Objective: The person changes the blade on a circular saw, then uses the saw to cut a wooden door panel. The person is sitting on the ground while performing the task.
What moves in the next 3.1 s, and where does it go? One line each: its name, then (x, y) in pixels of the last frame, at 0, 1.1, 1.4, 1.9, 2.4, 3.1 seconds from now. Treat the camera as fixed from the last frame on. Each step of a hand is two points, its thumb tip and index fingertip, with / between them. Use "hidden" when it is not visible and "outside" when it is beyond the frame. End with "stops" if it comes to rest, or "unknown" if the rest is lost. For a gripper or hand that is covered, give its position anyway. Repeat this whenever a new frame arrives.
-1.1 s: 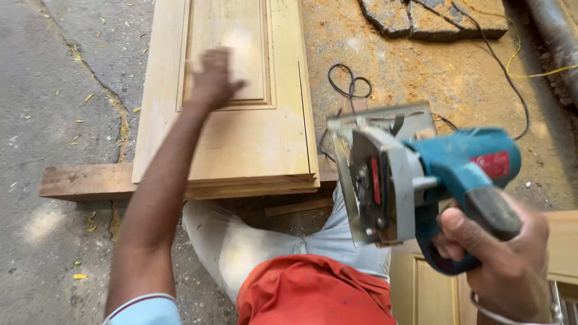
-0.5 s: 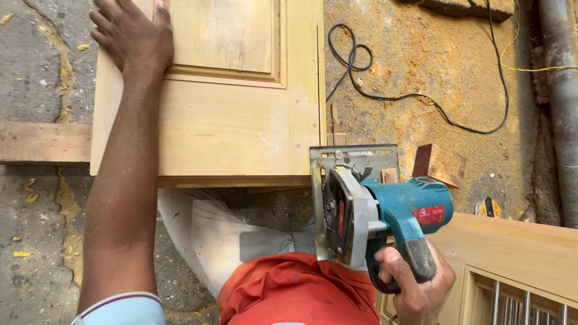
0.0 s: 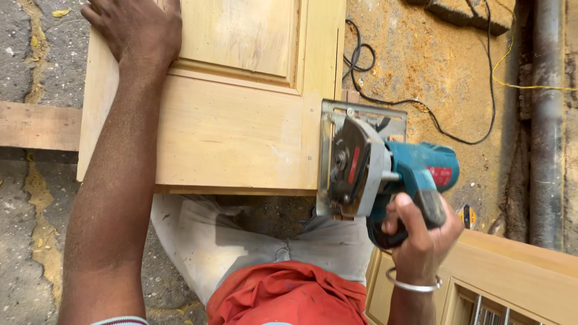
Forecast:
teal circular saw: (384, 172) (386, 66) (385, 49) (385, 24) outside outside
left hand: outside outside outside outside (171, 0)/outside outside
right hand: (402, 198)/(401, 200) (408, 70)/(404, 82) (408, 48)/(405, 60) (407, 17)/(406, 29) outside outside

